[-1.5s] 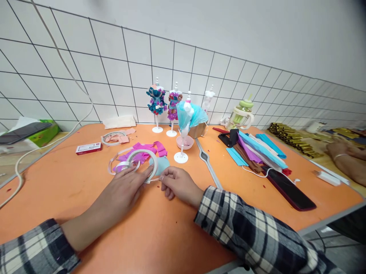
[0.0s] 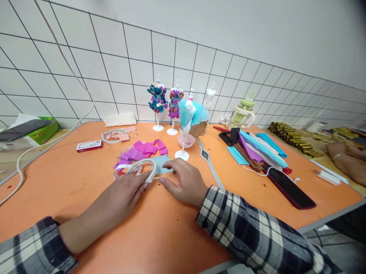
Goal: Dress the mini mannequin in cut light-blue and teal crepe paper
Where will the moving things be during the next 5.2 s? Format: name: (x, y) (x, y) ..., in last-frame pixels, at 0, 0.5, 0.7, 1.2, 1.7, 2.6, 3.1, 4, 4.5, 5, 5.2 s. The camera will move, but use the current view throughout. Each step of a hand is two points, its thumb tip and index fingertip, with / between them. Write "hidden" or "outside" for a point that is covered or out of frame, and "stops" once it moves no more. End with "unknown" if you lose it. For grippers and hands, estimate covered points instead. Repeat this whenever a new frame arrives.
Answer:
white tape roll: (142, 170) (150, 175) (147, 172) (120, 153) (123, 156) (130, 163) (131, 160) (132, 171) stops
light-blue crepe paper piece: (162, 164) (162, 164) (162, 164) (162, 164) (162, 164) (162, 164) (165, 167) (171, 183) (164, 183) (169, 179) (166, 178)
small strip of tape: (156, 179) (158, 190) (158, 195) (187, 162) hidden hidden hidden (192, 171) stops
left hand: (145, 186)/(153, 176) (151, 190)/(163, 180) (139, 186)/(155, 182) (120, 159)/(123, 152) (126, 161)/(128, 152) (131, 166)/(134, 157) (128, 171)/(141, 161) (149, 198)/(160, 195) (158, 199)/(157, 199) (166, 193)/(168, 199) (163, 193)/(166, 199)
right hand: (160, 180)/(161, 175) (162, 186)/(157, 190) (159, 189)/(158, 196) (187, 164)/(182, 162) (192, 168)/(188, 172) (192, 172)/(188, 171) (175, 178)/(173, 171) (171, 195)/(167, 190) (178, 192)/(177, 195) (176, 194)/(176, 193) (176, 194)/(175, 192)

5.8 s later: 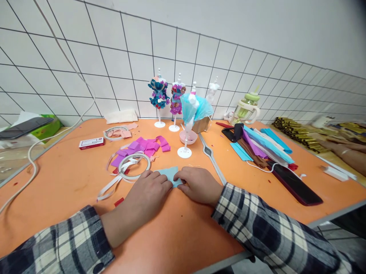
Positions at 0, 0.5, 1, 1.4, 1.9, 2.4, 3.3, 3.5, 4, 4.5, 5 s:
light-blue crepe paper piece: (170, 176) (171, 178) (172, 178) (173, 179) (173, 179) (172, 181) (173, 182) (174, 183) (174, 184) (175, 185) (169, 187)
left hand: (167, 188)/(169, 191) (166, 190)/(169, 191) (167, 189)/(169, 191) (168, 186)/(170, 190) (168, 186)/(171, 190) (167, 188)/(172, 188) (166, 185)/(170, 190) (166, 187)/(170, 187) (165, 189)/(170, 190) (166, 189)/(171, 190) (175, 189)/(174, 180)

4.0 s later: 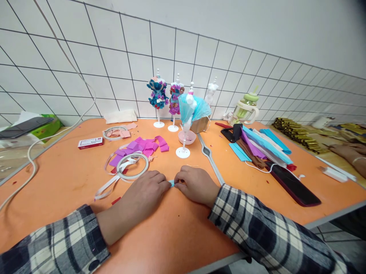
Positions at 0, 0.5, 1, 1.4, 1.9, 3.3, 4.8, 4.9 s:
light-blue crepe paper piece: (172, 183) (173, 185) (167, 187) (168, 187) (171, 186) (171, 174) (170, 180) (172, 190)
small strip of tape: (193, 166) (193, 166) (193, 166) (193, 166) (191, 164) (170, 177) hidden hidden
left hand: (163, 189)/(168, 190) (164, 189)/(168, 190) (172, 189)/(172, 180) (169, 183)/(171, 185) (167, 183)/(171, 188) (169, 177)/(170, 183) (169, 180)/(168, 187) (170, 189)/(169, 196)
right hand: (175, 184)/(176, 185) (175, 184)/(175, 183) (174, 183)/(175, 181) (172, 185)/(173, 183) (193, 161)/(192, 161) (168, 178)/(172, 180) (172, 188)/(177, 177) (172, 192)/(177, 182)

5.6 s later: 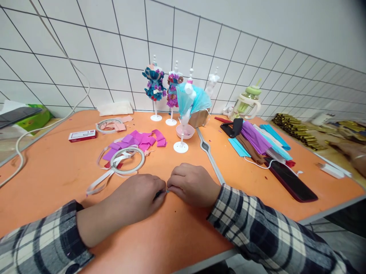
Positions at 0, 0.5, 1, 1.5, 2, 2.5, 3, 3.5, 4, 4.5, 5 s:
light-blue crepe paper piece: (162, 192) (158, 175) (165, 169) (168, 181) (155, 193) (154, 177) (157, 185) (154, 184) (159, 183) (166, 180) (157, 188)
left hand: (162, 192)/(159, 199) (163, 175)/(163, 180) (165, 171)/(164, 175) (170, 184)/(167, 189) (165, 197)/(160, 202) (161, 175)/(158, 184) (162, 182)/(163, 188) (167, 179)/(166, 187) (169, 182)/(172, 186) (170, 178)/(165, 185) (170, 179)/(167, 189)
right hand: (168, 187)/(171, 187) (170, 179)/(171, 180) (168, 173)/(171, 175) (170, 180)/(170, 180) (168, 190)/(169, 192) (174, 178)/(170, 178) (169, 180)/(167, 172) (172, 178)/(166, 173) (175, 177)/(168, 169) (176, 173)/(166, 167) (172, 179)/(168, 177)

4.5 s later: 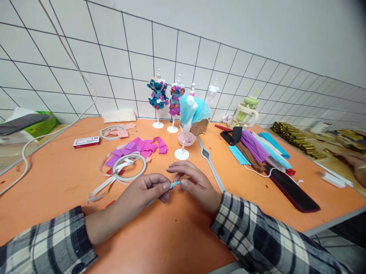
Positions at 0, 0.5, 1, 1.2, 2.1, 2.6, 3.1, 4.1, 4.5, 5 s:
light-blue crepe paper piece: (168, 187) (159, 196) (159, 196) (159, 197) (159, 197) (161, 175) (159, 165) (179, 166) (179, 181) (166, 167)
left hand: (172, 186)/(167, 193) (172, 187)/(168, 197) (173, 187)/(170, 196) (174, 187)/(170, 198) (173, 185)/(170, 197) (164, 173)/(169, 174) (173, 180)/(172, 186) (175, 184)/(171, 189) (178, 198)/(172, 202) (174, 183)/(171, 188)
right hand: (179, 181)/(168, 174) (174, 186)/(170, 185) (175, 186)/(174, 185) (174, 189)/(174, 187) (174, 187)/(173, 186) (177, 178)/(182, 172) (170, 180)/(176, 179) (182, 171)/(182, 171) (175, 182)/(180, 176) (172, 184)/(173, 177)

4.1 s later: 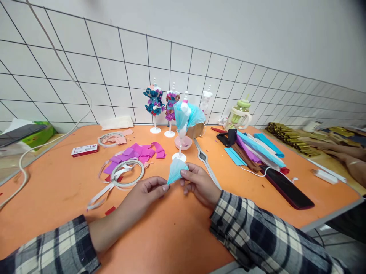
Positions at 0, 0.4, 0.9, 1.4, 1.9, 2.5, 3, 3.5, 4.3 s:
light-blue crepe paper piece: (177, 170) (177, 186) (164, 173) (174, 175) (172, 172) (162, 186) (166, 177) (186, 122) (184, 120)
left hand: (173, 189)/(170, 193) (176, 202)/(171, 207) (172, 188)/(169, 192) (172, 190)/(170, 193) (166, 182)/(166, 168) (164, 180)/(162, 175) (148, 169)/(150, 162) (185, 137)/(185, 134) (180, 138)/(181, 149)
right hand: (179, 176)/(180, 176) (173, 187)/(178, 180) (170, 188)/(172, 182) (169, 193)/(170, 187) (169, 189)/(172, 186) (164, 205)/(170, 197) (171, 192)/(175, 186) (182, 132)/(184, 133) (183, 132)/(186, 134)

